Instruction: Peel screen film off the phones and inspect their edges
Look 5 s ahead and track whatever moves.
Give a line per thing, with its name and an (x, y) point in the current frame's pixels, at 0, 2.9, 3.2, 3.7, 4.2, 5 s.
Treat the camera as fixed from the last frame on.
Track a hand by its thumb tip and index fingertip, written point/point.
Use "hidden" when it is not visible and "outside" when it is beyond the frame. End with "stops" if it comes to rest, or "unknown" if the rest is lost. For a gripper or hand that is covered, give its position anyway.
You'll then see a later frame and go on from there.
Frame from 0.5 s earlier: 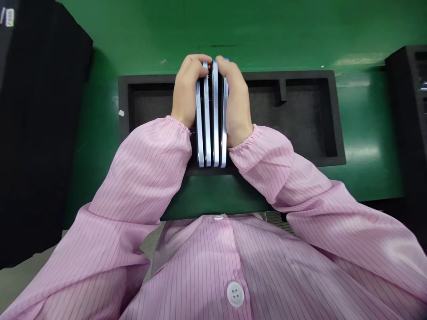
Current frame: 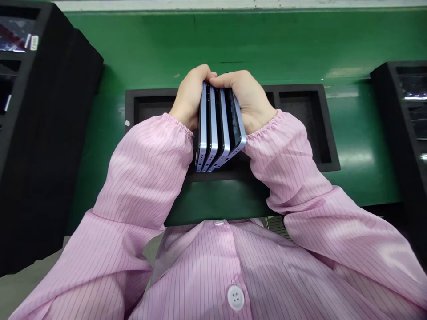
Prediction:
pair of light blue phones: (207, 127) (203, 137) (203, 140) stops
pair of light blue phones: hidden (235, 130) (258, 115) (257, 109) stops
left hand: (215, 76)/(205, 76) (209, 91)/(216, 84) (211, 95)/(215, 91) stops

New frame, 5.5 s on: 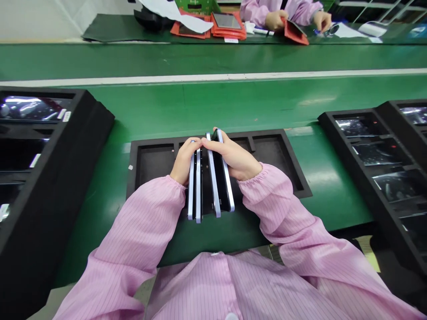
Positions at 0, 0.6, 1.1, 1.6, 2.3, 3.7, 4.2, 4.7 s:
pair of light blue phones: (220, 174) (213, 179) (213, 179) (216, 177) (213, 180) (208, 181) stops
right hand: (198, 139)/(208, 130) (199, 139)/(207, 134) (196, 143)/(200, 136) (201, 141)/(200, 144) (220, 178)/(213, 171) (200, 223)/(210, 179) (215, 196)/(210, 179) (186, 223)/(211, 174)

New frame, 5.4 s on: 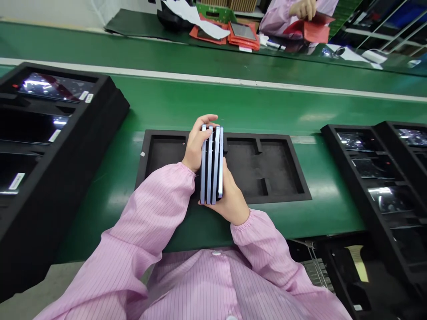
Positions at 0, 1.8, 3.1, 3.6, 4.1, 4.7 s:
left hand: (210, 127)/(214, 117) (203, 125)/(218, 128) (206, 123)/(216, 130) (208, 128)/(221, 129) (209, 170)/(218, 131) (209, 171)/(221, 131)
right hand: (200, 198)/(224, 155) (230, 131)/(212, 128) (229, 132)/(212, 127) (231, 134)/(215, 124) (224, 166)/(216, 123) (222, 167)/(216, 125)

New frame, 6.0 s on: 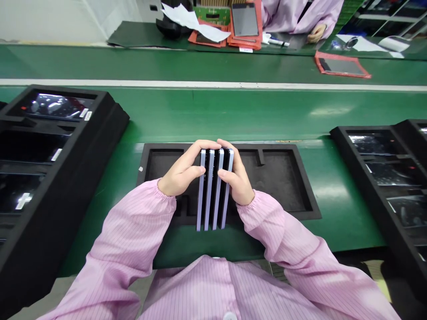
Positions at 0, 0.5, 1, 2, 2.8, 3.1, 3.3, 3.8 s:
left hand: (207, 171)/(219, 148) (207, 175)/(220, 148) (211, 179)/(214, 149) (212, 174)/(214, 150) (212, 182)/(215, 150) (211, 184)/(215, 149) (206, 185)/(216, 150) (206, 184)/(218, 149)
right hand: (215, 170)/(217, 142) (214, 169)/(215, 142) (221, 172)/(213, 141) (220, 171)/(213, 140) (217, 177)/(214, 141) (218, 178)/(214, 141) (211, 181)/(215, 142) (212, 180)/(217, 142)

